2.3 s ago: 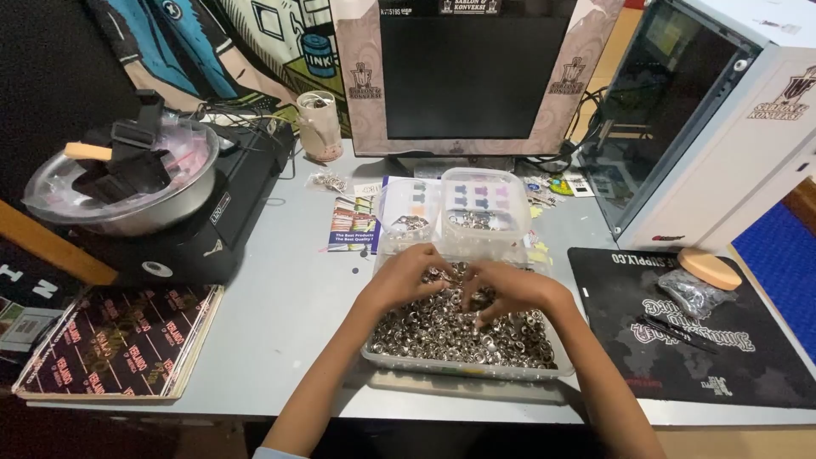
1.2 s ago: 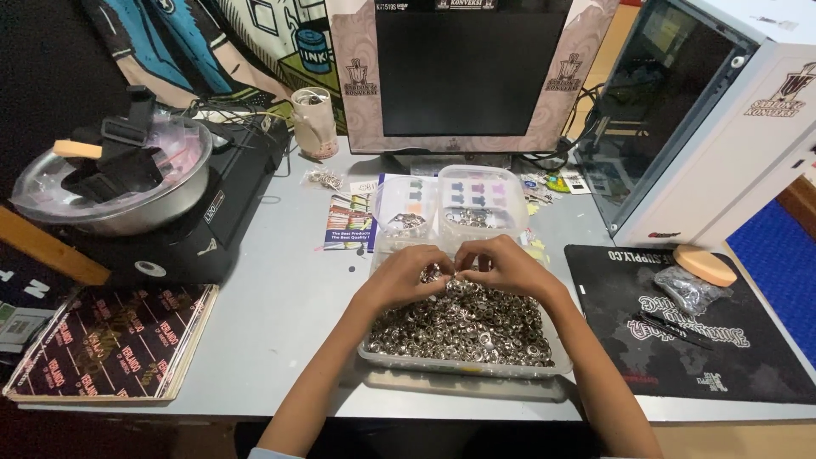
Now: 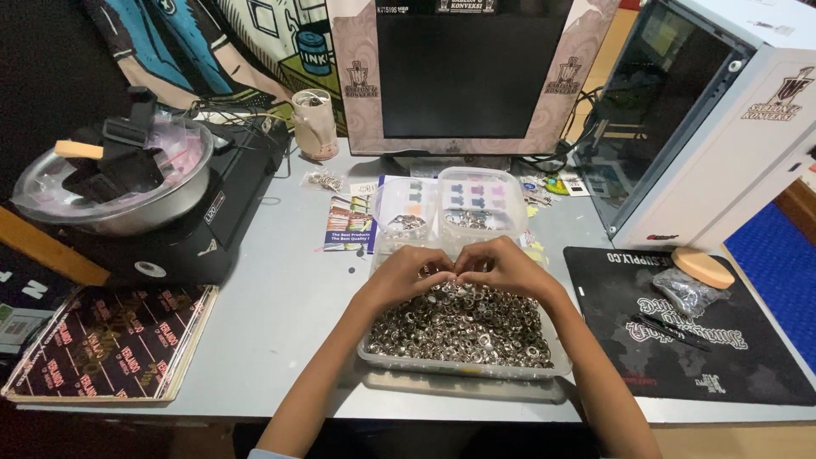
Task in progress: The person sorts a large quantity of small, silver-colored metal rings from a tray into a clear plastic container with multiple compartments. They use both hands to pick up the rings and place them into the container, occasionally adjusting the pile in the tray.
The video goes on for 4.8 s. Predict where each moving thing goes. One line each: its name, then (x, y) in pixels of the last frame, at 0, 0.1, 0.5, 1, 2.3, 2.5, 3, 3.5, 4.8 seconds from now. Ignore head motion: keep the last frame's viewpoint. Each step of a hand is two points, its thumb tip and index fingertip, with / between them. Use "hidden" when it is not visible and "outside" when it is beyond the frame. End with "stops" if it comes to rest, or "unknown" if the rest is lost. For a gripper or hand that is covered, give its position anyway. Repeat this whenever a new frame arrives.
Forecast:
small silver metal ring: (455, 278) (457, 276) (439, 247) (397, 216) hidden hidden hidden hidden hidden
small silver metal ring: hidden hidden hidden hidden hidden hidden (470, 309) (454, 275) hidden
left hand: (450, 277)/(452, 271) (451, 277)/(451, 272) (438, 249)/(436, 248) (395, 218)/(393, 217) (444, 273)/(443, 271) (444, 275)/(444, 273) (443, 278)/(444, 275) (452, 278)/(453, 272) (424, 246)/(432, 245)
right hand: (456, 284)/(453, 278) (458, 280)/(453, 274) (459, 277)/(450, 262) (473, 330)/(460, 312) (482, 294)/(480, 290) (480, 304)/(478, 299) (471, 309)/(469, 307) (461, 282)/(456, 277) (522, 276)/(519, 273)

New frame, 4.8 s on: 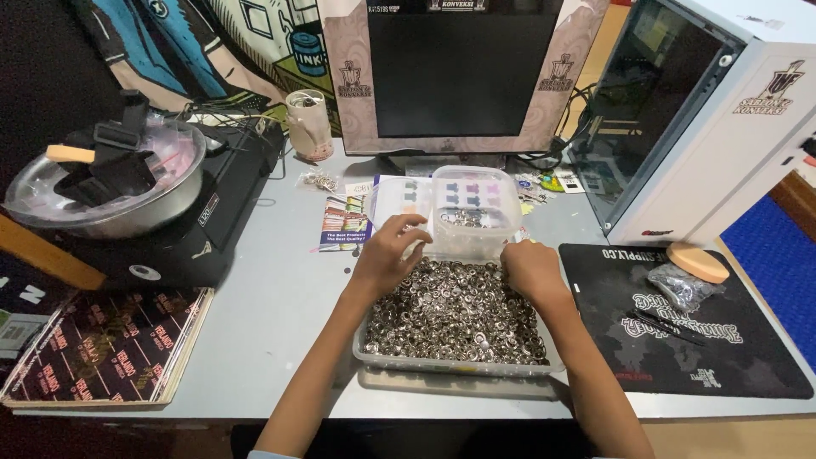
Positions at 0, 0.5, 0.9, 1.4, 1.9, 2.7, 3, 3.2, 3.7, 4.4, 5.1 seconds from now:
left hand: (420, 245)/(427, 244) (423, 260)/(430, 256) (424, 269)/(430, 263) (441, 279)/(443, 266) (440, 281)/(443, 277) (389, 213)/(385, 202) (417, 230)/(419, 222) (419, 237)/(421, 230) (421, 242)/(422, 239) (424, 248)/(422, 247) (424, 253)/(423, 251)
right hand: (518, 273)/(515, 270) (523, 270)/(519, 270) (477, 291)/(472, 287) (459, 277)/(452, 273) (458, 284)/(452, 282) (452, 292)/(445, 285) (435, 305)/(425, 278) (404, 329)/(399, 292) (474, 335)/(465, 332) (456, 297)/(453, 294) (445, 300)/(441, 295)

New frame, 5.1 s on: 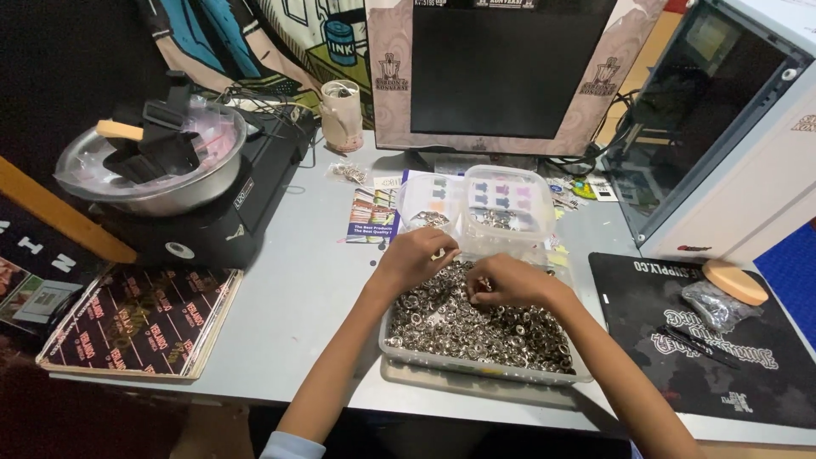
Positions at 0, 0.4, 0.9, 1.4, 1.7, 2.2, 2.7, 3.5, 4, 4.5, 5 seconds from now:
small silver metal ring: (472, 298) (470, 267) (453, 234) hidden hidden hidden hidden hidden hidden hidden hidden
small silver metal ring: hidden hidden hidden hidden (477, 268) (476, 270) (515, 221) hidden hidden hidden hidden
small silver metal ring: hidden hidden hidden hidden hidden hidden hidden hidden (477, 275) (471, 272) (420, 207)
left hand: (453, 252)/(452, 251) (467, 270)/(471, 259) (449, 237)/(452, 232) (437, 221)/(440, 207) (470, 268)/(476, 256) (468, 274)/(473, 269) (453, 305)/(460, 284) (448, 296)/(451, 290) (464, 285)/(467, 279) (468, 281)/(461, 273) (418, 210)/(412, 209)
right hand: (472, 301)/(468, 296) (475, 272)/(470, 266) (493, 267)/(492, 264) (496, 285)/(490, 271) (483, 273)/(474, 263) (482, 275)/(477, 271) (521, 228)/(512, 221) (507, 296)/(504, 281) (484, 280)/(473, 274) (484, 280)/(474, 271) (485, 299)/(478, 285)

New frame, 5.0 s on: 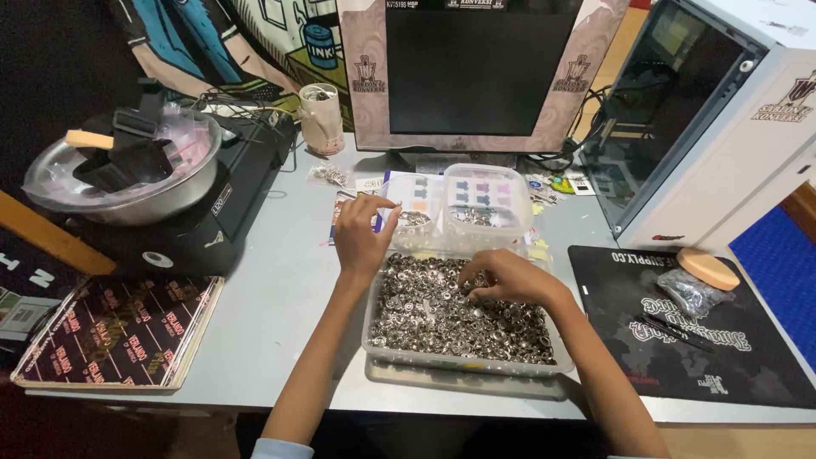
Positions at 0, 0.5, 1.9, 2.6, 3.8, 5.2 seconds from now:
left hand: (397, 210)/(392, 209) (447, 257)/(444, 253) (438, 289)/(440, 278) (438, 289)/(440, 278) (446, 270)/(452, 264) (398, 213)/(396, 205)
right hand: (466, 295)/(459, 282) (475, 298)/(461, 285) (491, 223)/(498, 190) (491, 292)/(521, 296) (462, 267)/(464, 258) (452, 320)/(436, 308)

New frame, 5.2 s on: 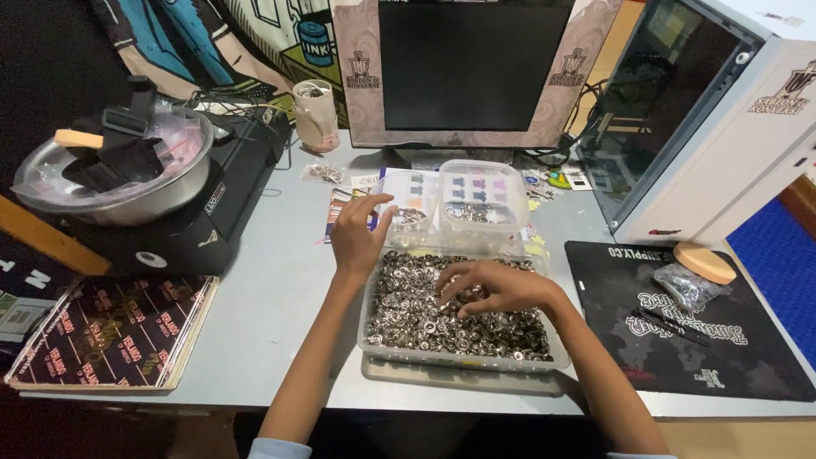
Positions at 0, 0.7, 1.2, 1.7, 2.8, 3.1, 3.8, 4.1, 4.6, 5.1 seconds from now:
small silver metal ring: hidden (459, 289) (453, 273) (450, 272) (406, 212) hidden hidden hidden hidden hidden
left hand: (393, 210)/(391, 202) (443, 260)/(445, 254) (444, 274)/(448, 269) (446, 271)/(449, 268) (406, 215)/(402, 211) (399, 212)/(394, 204) (445, 266)/(448, 259) (445, 275)/(444, 269) stops
right hand: (448, 317)/(432, 305) (460, 295)/(456, 287) (454, 282)/(453, 276) (457, 277)/(450, 271) (458, 274)/(452, 273) (458, 280)/(453, 279) (462, 347)/(440, 318) (467, 323)/(459, 313) (461, 275)/(450, 266) (457, 273)/(448, 269)

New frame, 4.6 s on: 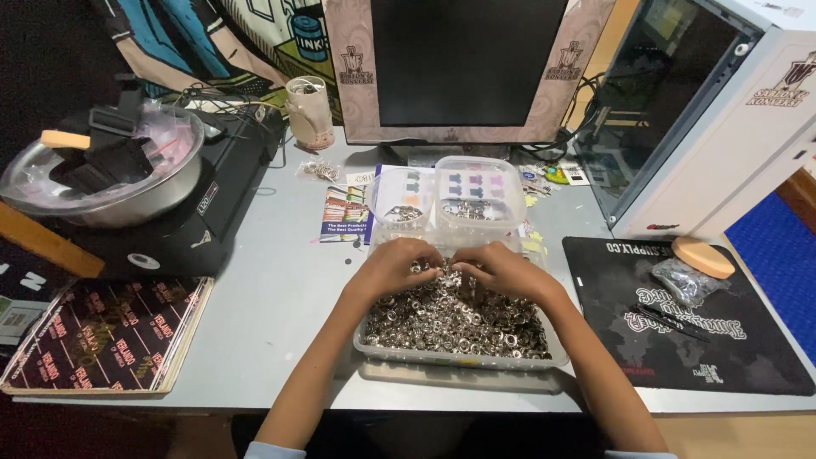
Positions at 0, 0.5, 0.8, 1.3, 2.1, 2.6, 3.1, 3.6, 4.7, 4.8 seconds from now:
small silver metal ring: (450, 265) (445, 267) (447, 269) (449, 263) (452, 259) (489, 211) hidden hidden hidden hidden
left hand: (439, 273)/(438, 268) (439, 276)/(442, 267) (439, 276)/(442, 268) (443, 278)/(445, 265) (442, 277)/(445, 272) (441, 276)/(441, 272) (439, 273)/(439, 268) (443, 273)/(443, 270) (451, 328)/(446, 279) (450, 334)/(443, 276)
right hand: (457, 272)/(446, 264) (453, 270)/(444, 266) (454, 274)/(447, 273) (452, 261)/(448, 261) (454, 253)/(451, 254) (489, 215)/(494, 202) (450, 269)/(447, 263) (460, 269)/(452, 269) (473, 297)/(458, 278) (486, 298)/(471, 275)

